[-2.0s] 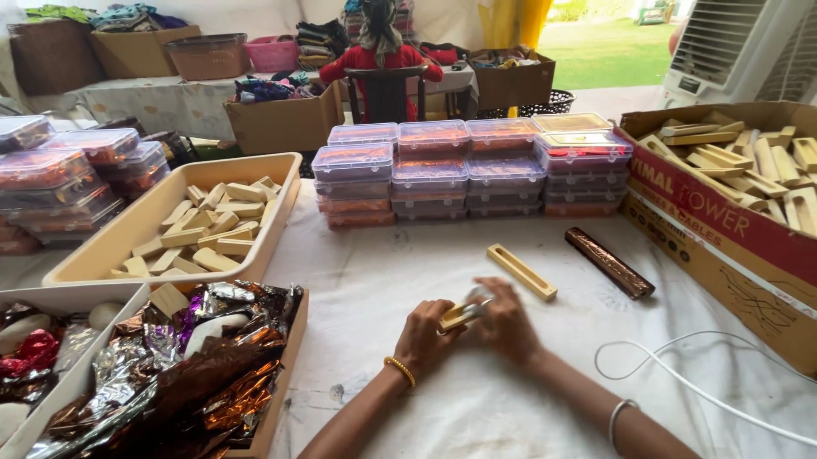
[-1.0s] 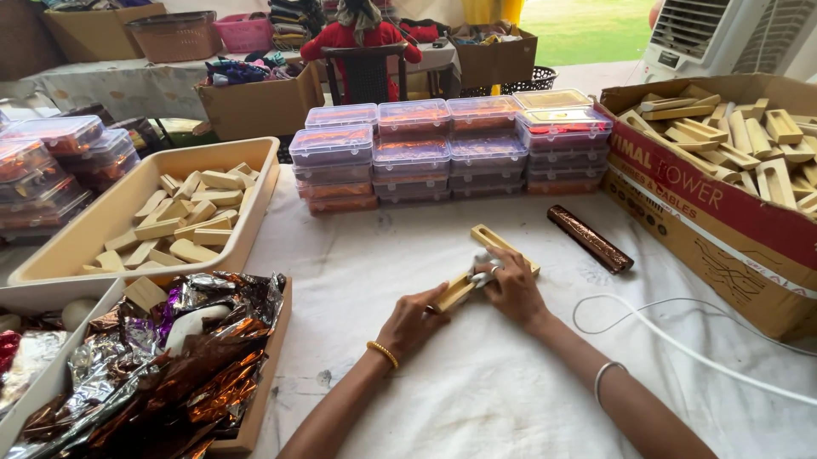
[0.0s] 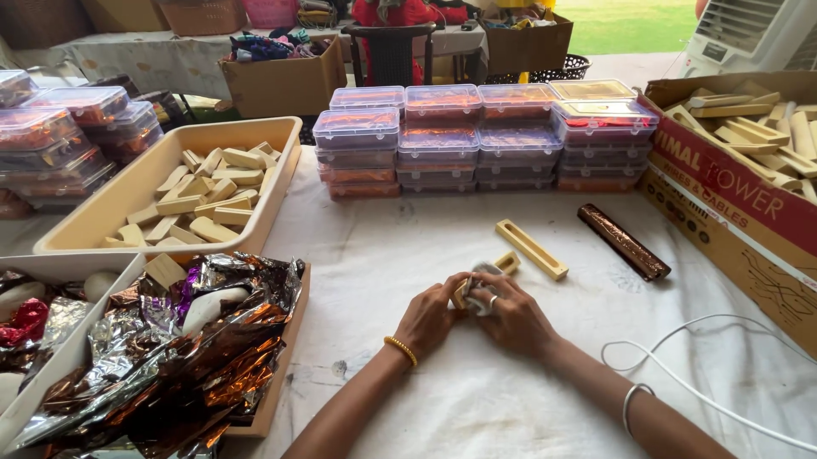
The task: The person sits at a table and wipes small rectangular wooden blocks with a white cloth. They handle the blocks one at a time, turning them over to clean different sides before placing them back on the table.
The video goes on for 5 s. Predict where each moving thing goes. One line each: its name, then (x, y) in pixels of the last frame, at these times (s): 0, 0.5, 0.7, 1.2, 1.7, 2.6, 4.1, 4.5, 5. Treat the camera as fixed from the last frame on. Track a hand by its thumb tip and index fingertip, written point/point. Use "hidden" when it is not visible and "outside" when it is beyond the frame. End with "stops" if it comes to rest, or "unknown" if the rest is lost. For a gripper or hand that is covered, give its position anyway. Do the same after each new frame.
slotted wooden block: (485, 278) (475, 279) (480, 276) (482, 274) (477, 271) (468, 265) (477, 265) (482, 271) (476, 274)
white cloth: (480, 289) (501, 272) (479, 277) (471, 282) (472, 282) (471, 272) (461, 272) (464, 269) (484, 275)
left hand: (459, 306)/(469, 272) (456, 299)/(450, 261) (454, 300)/(451, 266) (449, 296)/(453, 274) (453, 293)/(453, 268) stops
right hand: (475, 311)/(473, 293) (491, 290)/(496, 269) (475, 300)/(472, 278) (467, 299)/(465, 278) (471, 298)/(463, 273) (464, 288)/(466, 271) (465, 296)/(455, 266) (473, 287)/(467, 273) (480, 280)/(480, 259)

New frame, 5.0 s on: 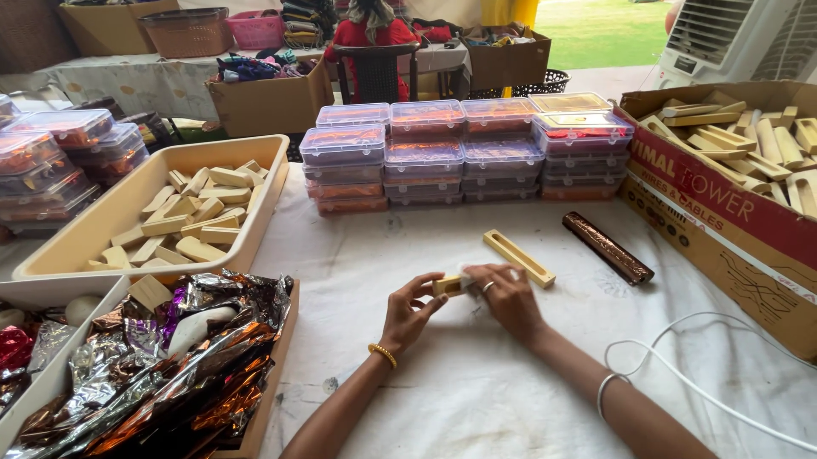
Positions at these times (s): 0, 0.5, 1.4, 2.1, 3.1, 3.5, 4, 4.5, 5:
slotted wooden block: (465, 282) (467, 286) (467, 284) (464, 292) (477, 291) (482, 290) (462, 291) (450, 299) (465, 288)
white cloth: (472, 283) (460, 291) (504, 275) (495, 281) (459, 308) (450, 314) (493, 288) (485, 285) (444, 313)
left hand: (447, 299)/(442, 273) (449, 309)/(444, 269) (441, 303)/(441, 281) (446, 313)/(439, 287) (446, 316)/(436, 286) (446, 322)/(438, 286) (448, 312)/(428, 278) (448, 309)/(437, 291) (437, 314)/(444, 288)
right hand: (469, 288)/(468, 267) (461, 301)/(454, 283) (499, 277)/(489, 265) (495, 292)/(475, 269) (464, 305)/(450, 289) (445, 318)/(446, 289) (511, 283)/(489, 274) (495, 284)/(487, 279) (450, 318)/(446, 302)

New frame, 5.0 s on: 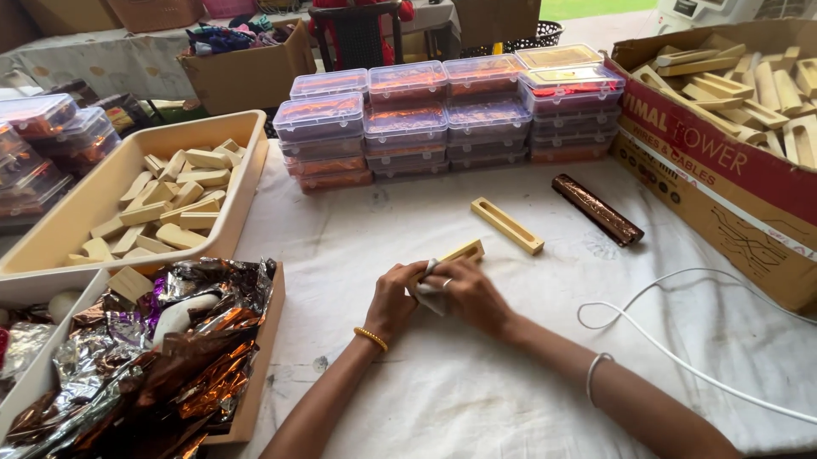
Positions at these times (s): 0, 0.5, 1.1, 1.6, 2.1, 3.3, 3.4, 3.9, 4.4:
slotted wooden block: (451, 261) (442, 265) (439, 265) (443, 270) (436, 275) (444, 274) (449, 270) (458, 266) (455, 266)
white cloth: (430, 288) (452, 277) (461, 263) (451, 266) (464, 253) (469, 255) (468, 258) (447, 274) (437, 272)
left hand: (424, 289)/(430, 263) (433, 294)/(430, 261) (432, 290)/(428, 258) (435, 305)/(433, 263) (432, 305)/(431, 264) (442, 302)/(437, 263) (447, 297)/(438, 263) (450, 285)/(439, 255) (430, 278)/(431, 258)
right hand: (437, 293)/(432, 277) (454, 280)/(450, 265) (468, 270)/(460, 256) (454, 289)/(443, 276) (463, 267)/(456, 259) (466, 271)/(459, 260) (463, 273)/(457, 262) (451, 286)/(437, 282) (436, 284)/(426, 278)

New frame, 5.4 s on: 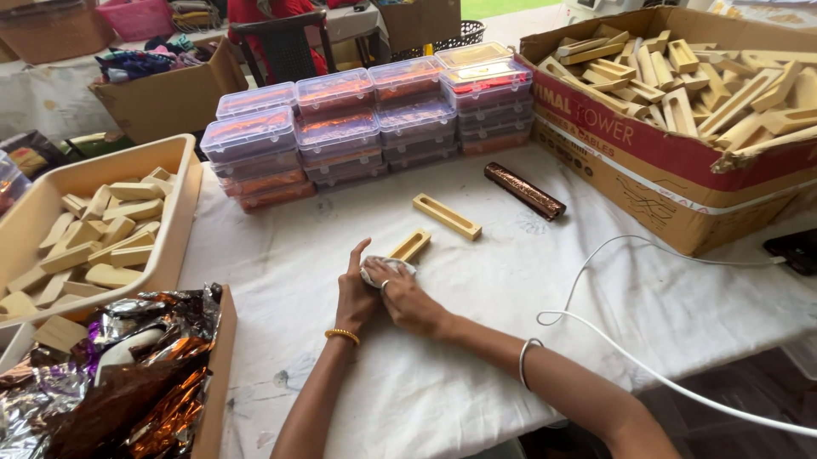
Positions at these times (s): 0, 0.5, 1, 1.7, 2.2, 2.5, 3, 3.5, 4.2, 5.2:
white cloth: (383, 269) (408, 246) (399, 262) (396, 262) (419, 253) (390, 264) (411, 256) (424, 253) (434, 240) (437, 242)
left hand: (390, 277)/(366, 237) (393, 272)/(374, 240) (404, 280)/(388, 241) (399, 266)/(379, 235) (396, 269)/(384, 244) (395, 269)/(373, 233) (386, 264)/(383, 253) (377, 263)/(370, 248) (399, 278)/(387, 250) (397, 271)/(390, 247)
right hand: (389, 282)/(371, 258) (421, 246)/(402, 225) (403, 264)/(389, 246) (397, 261)/(387, 256) (416, 244)/(409, 238) (392, 265)/(383, 259) (404, 251)/(401, 245) (423, 247)/(416, 236) (430, 232)/(426, 226) (436, 231)/(434, 226)

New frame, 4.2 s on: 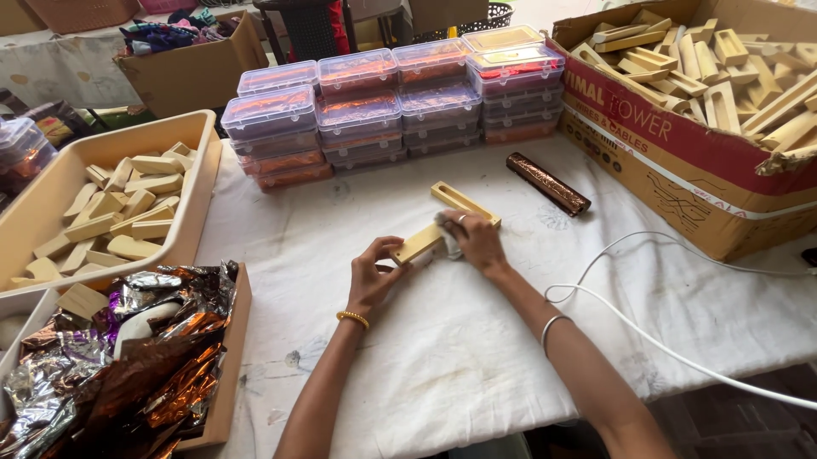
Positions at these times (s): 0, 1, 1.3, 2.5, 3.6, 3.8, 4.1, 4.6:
white cloth: (449, 231) (453, 233) (402, 250) (432, 251) (467, 211) (462, 221) (429, 238) (407, 244)
left hand: (413, 268)/(402, 240) (411, 261)/(406, 236) (399, 257)/(389, 229) (405, 261)/(399, 239) (413, 262)/(406, 238) (406, 253)/(400, 240) (413, 260)/(398, 232) (412, 261)/(395, 227)
right hand: (446, 223)/(442, 217) (452, 222)/(450, 217) (404, 255)/(402, 240) (427, 245)/(426, 239) (473, 196)/(474, 191) (465, 208)/(467, 199) (427, 237)/(421, 225) (416, 250)/(399, 235)

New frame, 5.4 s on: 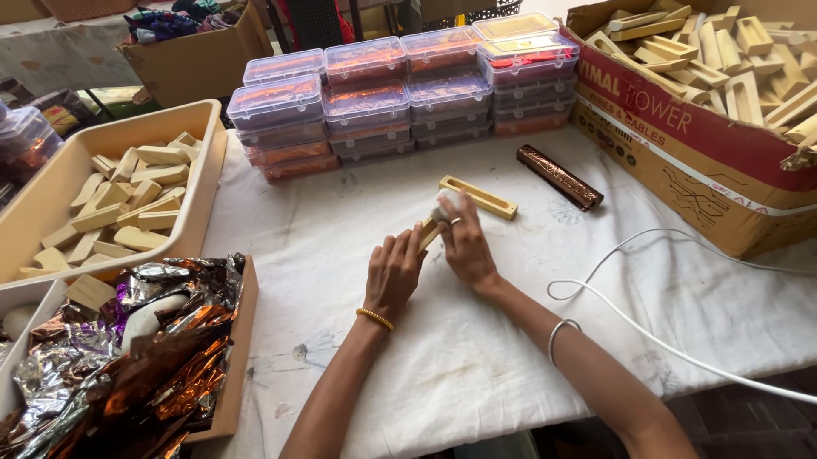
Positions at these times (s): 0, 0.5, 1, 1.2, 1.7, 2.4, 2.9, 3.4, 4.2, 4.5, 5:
slotted wooden block: (431, 227) (449, 229) (438, 218) (435, 216) (425, 226) (427, 221) (406, 241) (387, 232) (432, 233) (424, 233) (296, 223)
white cloth: (449, 207) (469, 214) (449, 229) (451, 219) (429, 222) (438, 233) (421, 245) (425, 237) (463, 211) (467, 206) (481, 211)
left hand: (423, 252)/(415, 223) (432, 258)/(435, 233) (416, 251)/(425, 224) (412, 255)/(419, 224) (438, 279)/(419, 241) (442, 283)/(421, 227) (378, 238)/(378, 219) (348, 224)/(354, 216) (409, 252)/(411, 233) (404, 252)/(403, 234) (323, 241)/(291, 240)
right hand: (436, 222)/(436, 197) (481, 197)/(459, 216) (463, 213)/(436, 213) (452, 216)/(437, 219) (454, 221)/(428, 216) (437, 231)/(442, 213) (427, 256)/(418, 228) (430, 240)/(429, 216) (467, 206)/(456, 212) (473, 200)/(467, 198) (488, 220)/(492, 201)

